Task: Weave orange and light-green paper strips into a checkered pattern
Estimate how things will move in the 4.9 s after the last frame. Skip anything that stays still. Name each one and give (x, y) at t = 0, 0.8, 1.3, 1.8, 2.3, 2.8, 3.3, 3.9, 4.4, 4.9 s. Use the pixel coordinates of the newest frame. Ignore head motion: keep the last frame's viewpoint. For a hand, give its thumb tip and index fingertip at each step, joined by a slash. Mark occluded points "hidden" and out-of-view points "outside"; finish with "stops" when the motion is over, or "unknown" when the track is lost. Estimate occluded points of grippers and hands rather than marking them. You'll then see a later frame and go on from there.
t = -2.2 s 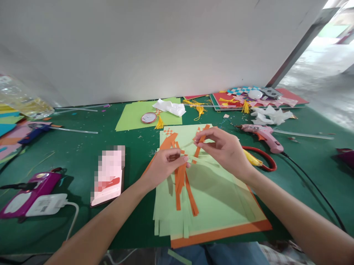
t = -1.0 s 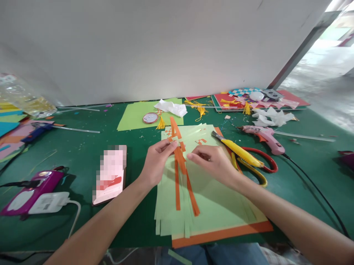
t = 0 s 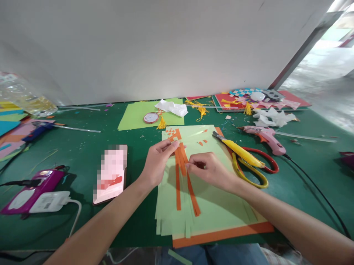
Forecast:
orange and light-green paper strip weave: (183, 152) (182, 153) (188, 152) (186, 149) (186, 150) (187, 150) (190, 155) (186, 152) (181, 149) (180, 149)
left hand: (180, 142)/(180, 150) (180, 145)/(180, 146) (181, 154)/(191, 152) (176, 139)/(177, 143) (189, 151)/(186, 160) (187, 149)/(183, 161) (193, 160)/(187, 171) (188, 150)/(186, 158) (176, 141)/(177, 144) (177, 140)/(179, 143)
right hand: (190, 166)/(198, 174) (185, 164)/(198, 173) (191, 149)/(203, 172) (194, 147)/(203, 167) (192, 149)/(203, 164) (198, 141)/(199, 147) (195, 146)/(198, 153) (197, 148)/(200, 155) (190, 158)/(191, 164) (189, 153)/(194, 164)

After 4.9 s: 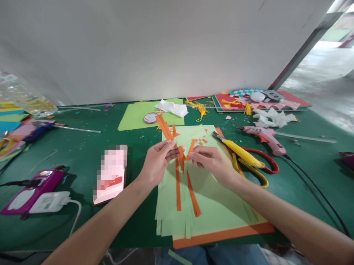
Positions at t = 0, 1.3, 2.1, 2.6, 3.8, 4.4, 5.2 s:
left hand: (177, 140)/(179, 143) (176, 140)/(177, 143) (175, 140)/(177, 144) (176, 139)/(176, 143) (180, 143)/(181, 149) (181, 143)/(181, 150) (182, 144)/(181, 152)
right hand: (189, 153)/(194, 164) (191, 150)/(193, 160) (191, 149)/(193, 159) (193, 148)/(193, 157) (193, 148)/(195, 158) (192, 148)/(194, 159) (189, 154)/(192, 165)

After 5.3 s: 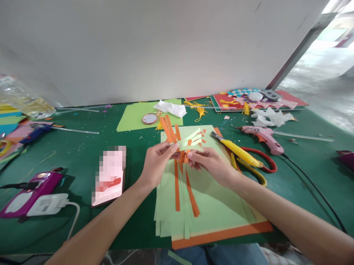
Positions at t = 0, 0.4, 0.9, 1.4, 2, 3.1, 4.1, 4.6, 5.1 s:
orange and light-green paper strip weave: (182, 149) (182, 150) (183, 150) (186, 151) (189, 155) (191, 154) (188, 151) (182, 145) (187, 150)
left hand: (180, 145)/(180, 153) (179, 144)/(180, 151) (182, 148)/(181, 156) (186, 151)/(176, 164) (191, 158)/(183, 171) (193, 160)/(181, 155) (187, 154)/(179, 151) (181, 148)/(176, 139) (180, 153)/(184, 147)
right hand: (187, 153)/(191, 165) (187, 155)/(191, 166) (188, 152)/(200, 168) (196, 153)/(194, 156) (195, 149)/(199, 153) (196, 146)/(202, 144) (196, 145)/(197, 138) (200, 140)/(203, 134) (192, 148)/(193, 153)

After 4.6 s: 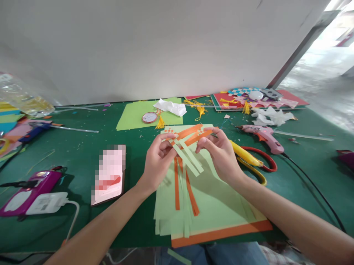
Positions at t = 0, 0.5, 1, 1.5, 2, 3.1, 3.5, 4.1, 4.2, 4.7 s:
orange and light-green paper strip weave: (182, 144) (187, 149) stops
left hand: (181, 146)/(176, 138) (179, 152)/(184, 146) (185, 151)/(184, 149) (183, 150)/(181, 147) (187, 152)/(185, 150) (185, 157)/(190, 148) (186, 155)/(190, 149) (183, 150)/(186, 144) (184, 150)/(186, 144) (187, 155)/(187, 144)
right hand: (200, 138)/(203, 133) (192, 147)/(193, 152) (194, 143)/(198, 154) (190, 149)/(196, 156) (191, 149)/(199, 157) (193, 145)/(198, 155) (193, 145)/(198, 154) (191, 148)/(193, 155) (191, 148)/(194, 155) (192, 147)/(197, 155)

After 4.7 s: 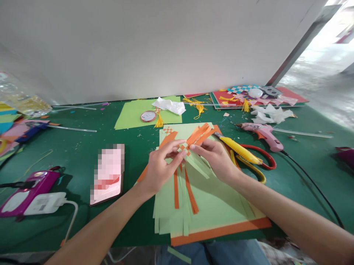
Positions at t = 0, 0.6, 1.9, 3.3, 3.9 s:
orange and light-green paper strip weave: (187, 148) (189, 147) (189, 150) (205, 174) (205, 174)
left hand: (186, 153)/(185, 143) (182, 152)/(184, 143) (184, 152)/(185, 152) (204, 182)/(203, 182) (201, 180)/(201, 182)
right hand: (190, 145)/(195, 153) (191, 144)/(200, 153) (191, 146)/(196, 155) (216, 179)/(216, 183) (212, 180)/(215, 186)

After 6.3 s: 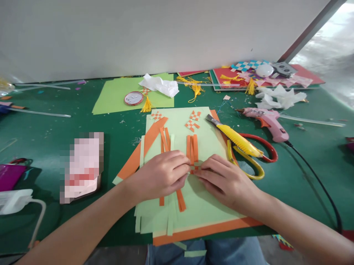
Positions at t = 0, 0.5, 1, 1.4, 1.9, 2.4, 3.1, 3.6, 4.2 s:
orange and light-green paper strip weave: (195, 166) (193, 166) (192, 167) (189, 165) (191, 165) (184, 161) (183, 163) (183, 164) (191, 173)
left hand: (187, 173)/(190, 172) (188, 172)/(187, 170) (183, 174)/(187, 175) (177, 165)/(183, 164) (189, 167)/(188, 149) (186, 161)/(186, 160) (187, 166)/(170, 176) (187, 167)/(167, 179) (177, 166)/(188, 164)
right hand: (202, 178)/(195, 176) (202, 178)/(194, 173) (192, 150)/(190, 157) (198, 153)/(199, 155) (204, 160)/(207, 160) (192, 158)/(199, 170) (192, 161)/(195, 163) (189, 161)/(194, 169) (199, 166)/(204, 175)

